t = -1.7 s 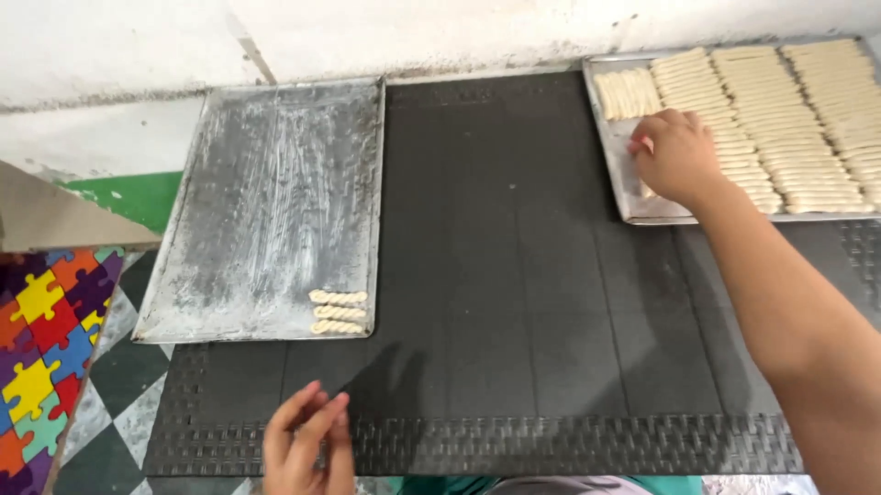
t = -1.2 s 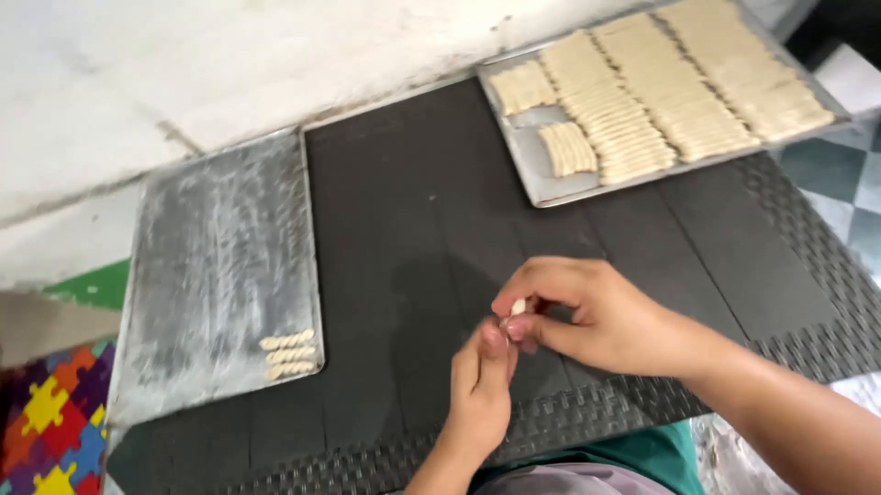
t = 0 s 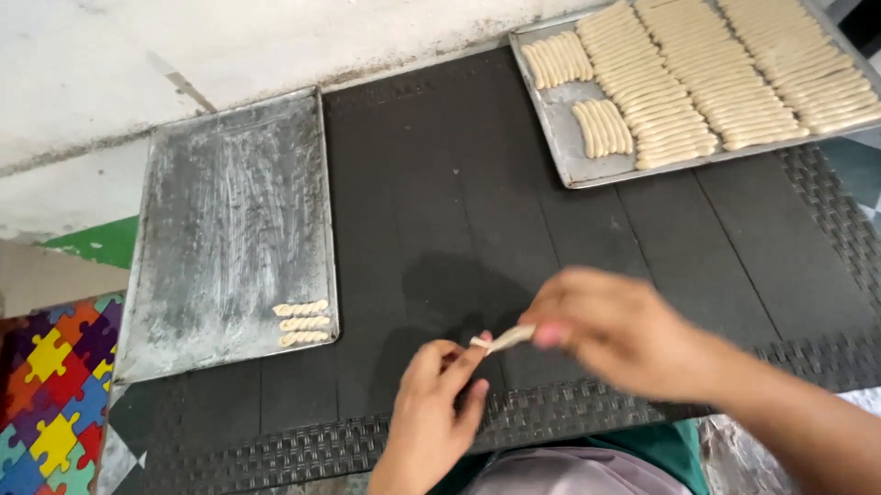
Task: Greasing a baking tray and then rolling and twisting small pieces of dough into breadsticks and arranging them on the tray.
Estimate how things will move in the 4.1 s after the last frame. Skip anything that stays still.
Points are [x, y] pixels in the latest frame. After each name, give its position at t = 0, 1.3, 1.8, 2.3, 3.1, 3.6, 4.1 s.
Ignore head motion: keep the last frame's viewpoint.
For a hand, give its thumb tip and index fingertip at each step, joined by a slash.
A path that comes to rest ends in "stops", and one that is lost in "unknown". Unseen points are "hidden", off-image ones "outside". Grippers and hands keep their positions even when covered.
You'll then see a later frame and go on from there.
small dough strip for a breadstick: [504, 340] [503, 401] [537, 361] [483, 376] [329, 305] [302, 294] [300, 294]
left hand: [481, 382]/[487, 338] [421, 433]/[420, 426] [353, 376]/[380, 388] [474, 369]/[485, 375] [315, 318]/[314, 310] [287, 297]/[286, 300] [298, 410]/[300, 390]
right hand: [543, 332]/[525, 325] [597, 439]/[572, 349] [708, 331]/[698, 332] [500, 377]/[492, 359] [358, 300]/[343, 301] [323, 291]/[325, 286] [576, 113]/[575, 112]

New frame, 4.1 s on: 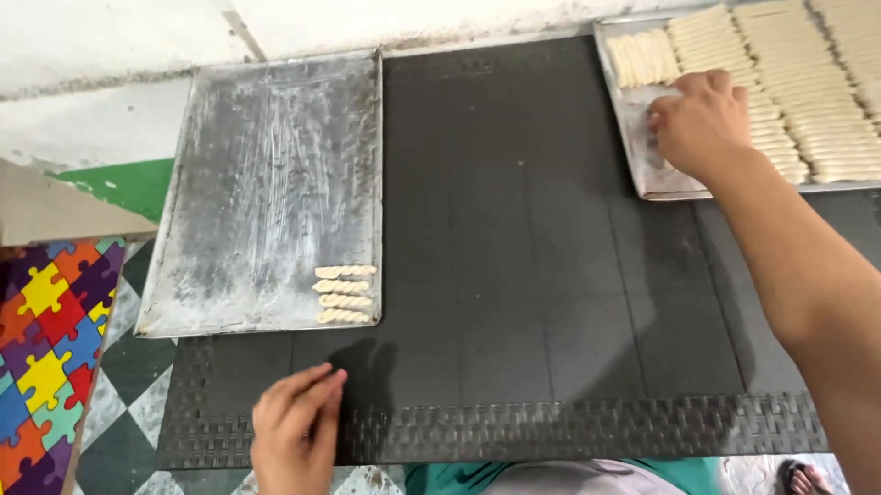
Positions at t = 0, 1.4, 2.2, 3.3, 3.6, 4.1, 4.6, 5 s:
small dough strip for a breadstick: hidden [590, 342] [522, 342] [589, 416] [628, 387] [585, 398] [547, 385] [415, 295]
left hand: [336, 395]/[341, 374] [591, 406]/[602, 337] [393, 365]/[366, 383] [497, 421]/[503, 415] [529, 405]/[539, 411] [568, 391]/[570, 397] [530, 397]/[531, 405] [393, 302]/[393, 287]
right hand: [657, 121]/[652, 119] [606, 399]/[606, 378] [641, 288]/[624, 270] [682, 446]/[671, 379] [726, 387]/[721, 374] [615, 409]/[592, 392] [560, 385]/[577, 378] [466, 289]/[446, 278]

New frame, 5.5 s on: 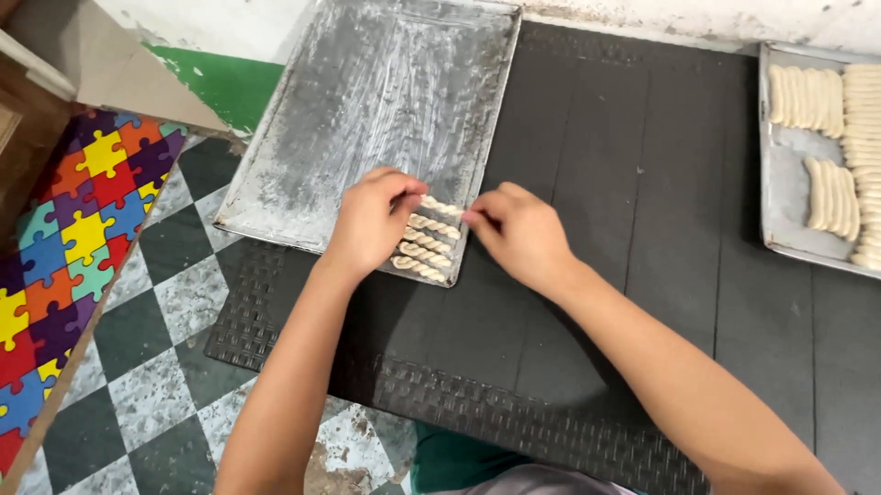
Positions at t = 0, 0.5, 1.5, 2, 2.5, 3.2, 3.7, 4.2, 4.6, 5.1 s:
small dough strip for a breadstick: hidden hidden [785, 284] [800, 364] [686, 388] [609, 332] [614, 333] [678, 488] [673, 423] [664, 421]
left hand: [419, 197]/[425, 190] [409, 208]/[417, 208] [604, 376]/[624, 353] [509, 364]/[506, 384] [651, 446]/[665, 376] [506, 348]/[475, 336] [516, 349]/[503, 344] [600, 481]/[595, 480] [564, 380]/[557, 409] [641, 402]/[641, 409]
right hand: [468, 215]/[475, 214] [457, 217]/[459, 212] [850, 276]/[808, 248] outside [714, 433]/[712, 421] [739, 300]/[721, 290] [663, 208]/[652, 186] outside/[765, 474] [806, 462]/[791, 457] [692, 435]/[683, 407]

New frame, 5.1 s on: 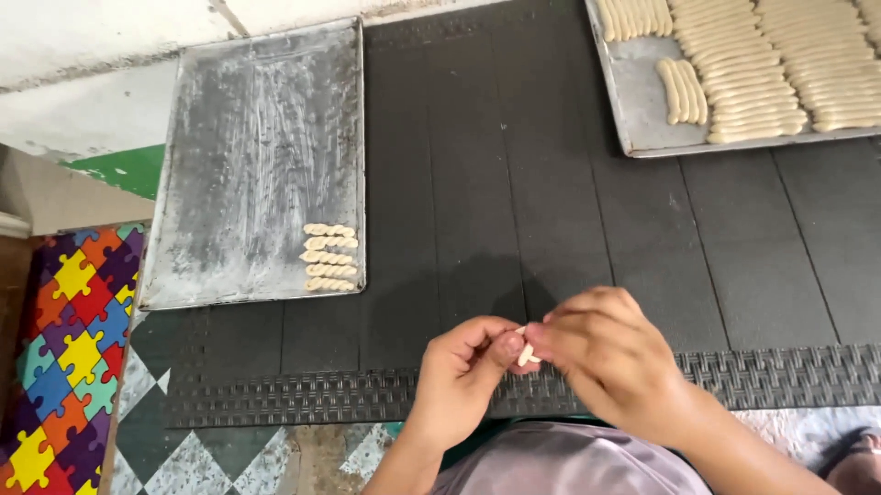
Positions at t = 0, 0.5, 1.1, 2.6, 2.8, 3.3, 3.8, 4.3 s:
small dough strip for a breadstick: [526, 349] [481, 321] [325, 209] [328, 216] stops
small bunch of dough strips: [683, 91] [683, 91] [683, 91] [683, 91] [683, 91] [683, 91] [681, 99] [537, 90]
left hand: [517, 339]/[529, 344] [469, 328]/[468, 331] [306, 206]/[311, 204] [317, 262]/[317, 257] [292, 290]/[300, 273] [355, 345]/[359, 331] stops
right hand: [553, 353]/[534, 332] [488, 330]/[504, 322] [350, 208]/[355, 205] [349, 253]/[349, 251] [517, 146]/[492, 140] [691, 69]/[662, 64] [663, 80]/[657, 72] [574, 30]/[560, 19]

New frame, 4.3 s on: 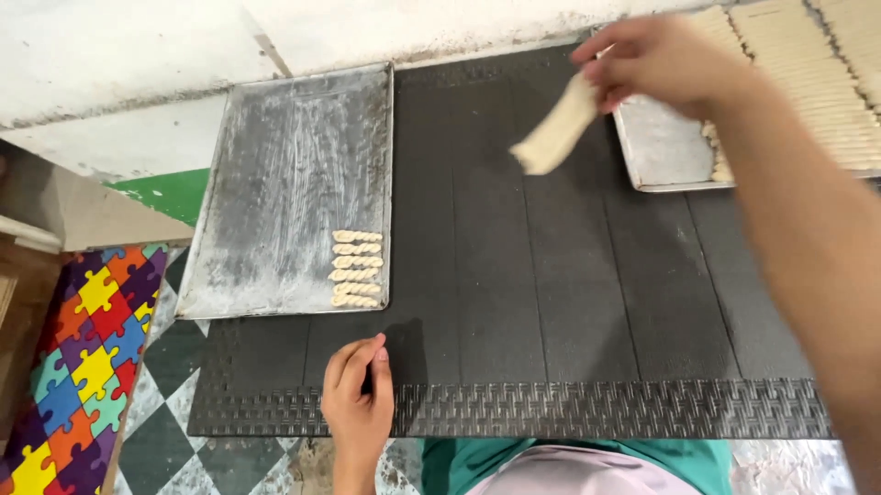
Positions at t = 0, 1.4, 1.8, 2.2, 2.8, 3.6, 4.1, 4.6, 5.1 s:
small dough strip for a breadstick: hidden hidden hidden [560, 300] [583, 300] [605, 348] [594, 363] [553, 348] [572, 382]
small bunch of dough strips: [557, 127] [500, 157] stops
left hand: [379, 355]/[383, 340] [380, 356]/[385, 340] [382, 356]/[387, 341] [442, 351]/[449, 336] [562, 315]/[557, 304] [473, 375]/[484, 352] [324, 348]/[326, 335] [310, 426]/[300, 402] [287, 423]/[290, 402]
right hand: [591, 76]/[578, 67] [536, 148]/[534, 154] [528, 162]/[522, 150] [615, 320]/[600, 315] [624, 307]/[620, 296] [741, 342]/[747, 339] outside [818, 312]/[818, 295] [842, 319]/[830, 313]

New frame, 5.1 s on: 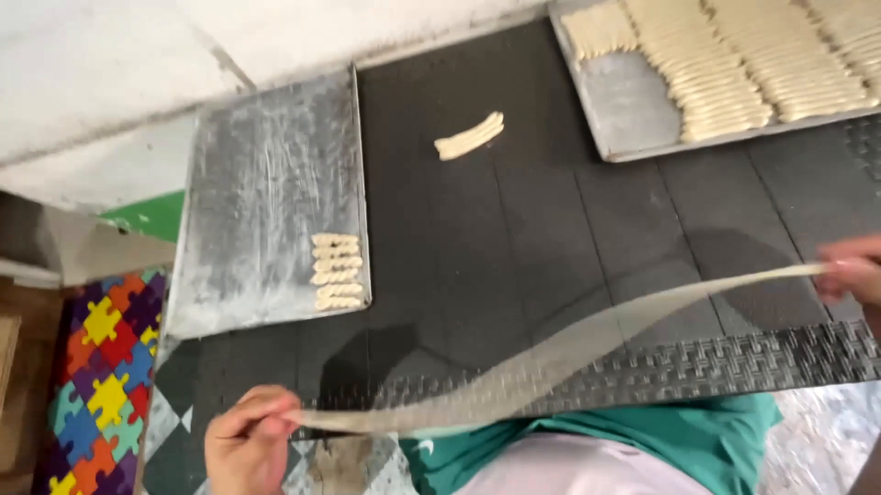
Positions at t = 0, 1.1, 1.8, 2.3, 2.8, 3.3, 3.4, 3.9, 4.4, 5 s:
small dough strip for a breadstick: [564, 351] [572, 319] [476, 271] [468, 315] [570, 385] [574, 316] [558, 314] [550, 315] [369, 249] [319, 216]
left hand: [279, 421]/[281, 400] [521, 325]/[515, 309] [384, 326]/[371, 320] [386, 338]/[385, 335] [467, 420]/[442, 432] [476, 374]/[470, 343] [523, 351]/[522, 342] [530, 324]/[535, 333] [371, 264]/[375, 257] [321, 225]/[318, 222]
right hand: [833, 260]/[822, 255] [634, 316]/[625, 289] [614, 227]/[574, 202] [519, 255]/[504, 194] [702, 364]/[673, 338] [686, 281]/[695, 278] [630, 304]/[613, 308] [551, 329]/[570, 318] [426, 261]/[412, 273] [350, 219]/[345, 213]

